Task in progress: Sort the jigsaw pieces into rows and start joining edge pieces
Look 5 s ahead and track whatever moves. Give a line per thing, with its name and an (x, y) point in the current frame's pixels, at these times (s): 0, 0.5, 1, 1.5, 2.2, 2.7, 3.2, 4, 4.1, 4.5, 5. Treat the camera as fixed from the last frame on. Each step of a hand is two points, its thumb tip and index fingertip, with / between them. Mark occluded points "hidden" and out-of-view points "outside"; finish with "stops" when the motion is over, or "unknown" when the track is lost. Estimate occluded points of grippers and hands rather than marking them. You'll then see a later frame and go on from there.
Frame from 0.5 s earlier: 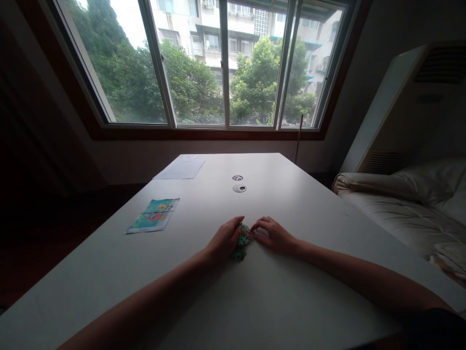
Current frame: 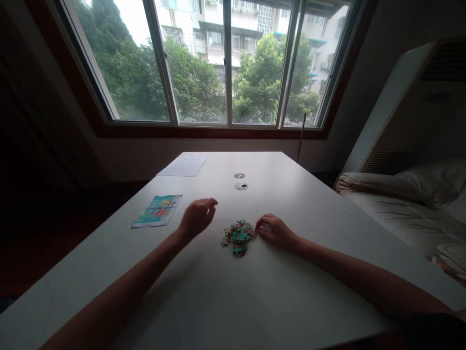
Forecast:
colourful puzzle picture sheet: (157, 211) (166, 207) (216, 204) (224, 202) stops
teal jigsaw piece: hidden hidden hidden hidden hidden hidden hidden hidden (245, 223) (246, 213) (241, 212)
left hand: (212, 207)/(216, 206) (188, 208)/(184, 210) (203, 214)/(207, 210) (206, 214)/(210, 212) (206, 215)/(210, 211) (206, 215)/(211, 212) (206, 215)/(211, 210) (233, 224)/(241, 226) (232, 225)/(240, 228) (238, 218)/(241, 218) (239, 213)/(239, 215)
right hand: (261, 231)/(257, 231) (261, 227)/(259, 227) (261, 227)/(259, 227) (253, 210)/(249, 208) (241, 208)/(240, 205) (243, 209)/(241, 206) (245, 213)/(238, 211) (247, 227)/(243, 223) (248, 225)/(247, 222) (249, 215)/(245, 212) (247, 214)/(244, 209)

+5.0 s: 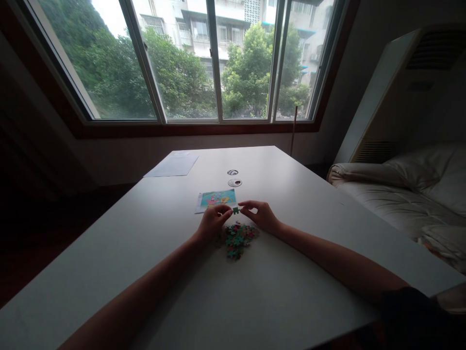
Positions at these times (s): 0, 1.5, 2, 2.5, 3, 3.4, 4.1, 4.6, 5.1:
teal jigsaw piece: (235, 210) (236, 210) (238, 210) (240, 206) (239, 211) (237, 217) (237, 209) (241, 200) (239, 190)
left hand: (233, 211)/(233, 213) (233, 210)/(233, 211) (234, 210)/(235, 213) (232, 211)/(233, 213) (232, 211)/(233, 212) (235, 216)/(235, 218) (234, 211)/(234, 214) (225, 212)/(225, 214) (219, 209)/(219, 213)
right hand: (242, 211)/(238, 206) (241, 214)/(239, 205) (240, 216)/(241, 209) (244, 210)/(243, 204) (243, 216)/(241, 209) (241, 220)/(238, 213) (242, 212)/(242, 210) (246, 202)/(246, 202) (241, 190)/(243, 189)

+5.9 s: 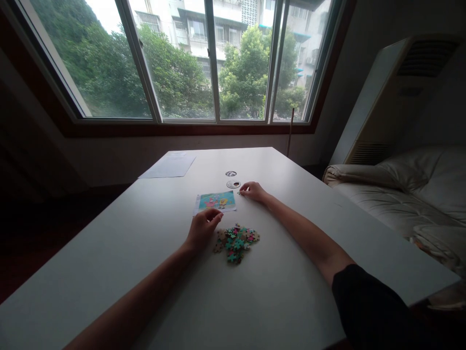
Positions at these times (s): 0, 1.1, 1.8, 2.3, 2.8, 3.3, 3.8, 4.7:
teal jigsaw piece: hidden hidden (246, 229) (244, 231) (244, 229) (252, 213) (258, 203) (250, 217)
left hand: (222, 215)/(222, 218) (230, 227)/(237, 226) (233, 229)/(236, 232) (240, 234)/(241, 236) (238, 232)/(238, 232) (234, 227)/(234, 229) (230, 224)/(229, 226) (231, 224)/(229, 227)
right hand: (241, 193)/(241, 192) (252, 246)/(247, 238) (252, 229)/(250, 227) (252, 239)/(248, 236) (251, 232)/(247, 227) (259, 216)/(256, 214) (265, 206)/(262, 205) (254, 217)/(253, 216)

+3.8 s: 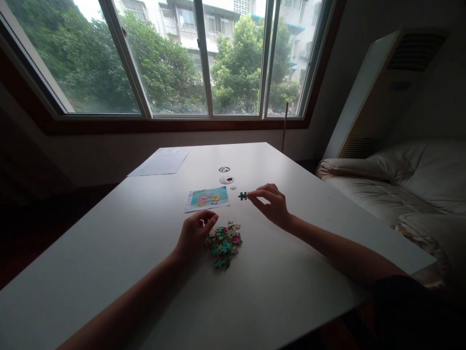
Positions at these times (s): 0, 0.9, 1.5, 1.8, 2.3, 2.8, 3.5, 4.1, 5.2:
teal jigsaw piece: (242, 195) (239, 210) stops
teal jigsaw piece: hidden hidden hidden hidden hidden (232, 228) (231, 222) (230, 222) (244, 195)
left hand: (217, 217)/(217, 220) (218, 217)/(217, 221) (217, 217)/(217, 221) (218, 217)/(218, 220) (220, 220)/(222, 219) (223, 226)/(231, 226) (229, 226)/(228, 223) (228, 227)/(228, 222) (221, 219)/(219, 222)
right hand: (251, 199)/(248, 197) (242, 210)/(243, 210) (243, 210)/(241, 210) (241, 209)/(240, 209) (240, 220)/(237, 218) (239, 228)/(238, 227) (238, 225)/(237, 225) (237, 224)/(236, 221) (251, 197)/(250, 196)

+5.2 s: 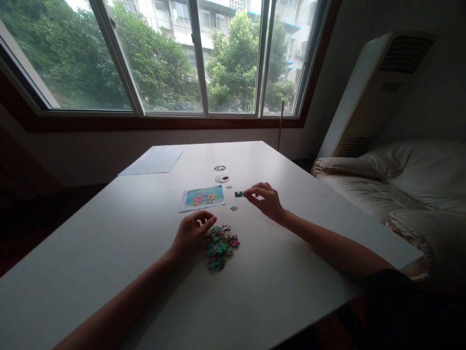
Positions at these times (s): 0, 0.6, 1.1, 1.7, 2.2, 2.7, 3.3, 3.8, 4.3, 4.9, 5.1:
teal jigsaw piece: (239, 194) (238, 192) (237, 183) (235, 185) stops
teal jigsaw piece: hidden hidden hidden hidden hidden hidden hidden (223, 228) (217, 218) stops
right hand: (246, 196)/(245, 195) (243, 193)/(243, 193) (240, 183)/(240, 183) (239, 185)/(239, 185) (235, 185)/(234, 185) (234, 184)/(234, 184) (226, 230)/(217, 223) (227, 229)/(226, 226) (222, 223)/(221, 217) (223, 227)/(217, 216) (223, 229)/(218, 220)

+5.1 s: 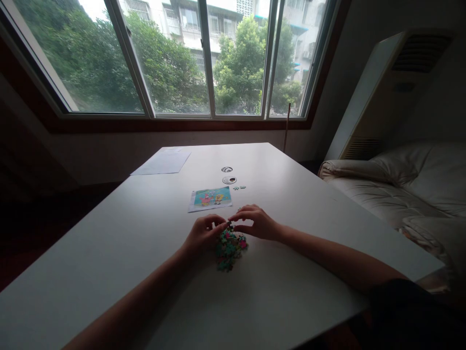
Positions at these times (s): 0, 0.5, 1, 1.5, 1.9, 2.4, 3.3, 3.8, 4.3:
teal jigsaw piece: (229, 224) (238, 203) (242, 200) (241, 200) (250, 189) stops
right hand: (235, 231)/(230, 222) (242, 211)/(241, 201) (245, 206)/(245, 197) (245, 208)/(242, 197) (252, 193)/(250, 188) (250, 187)/(249, 184) (252, 188)/(250, 185) (247, 239)/(239, 233) (241, 231)/(240, 231)

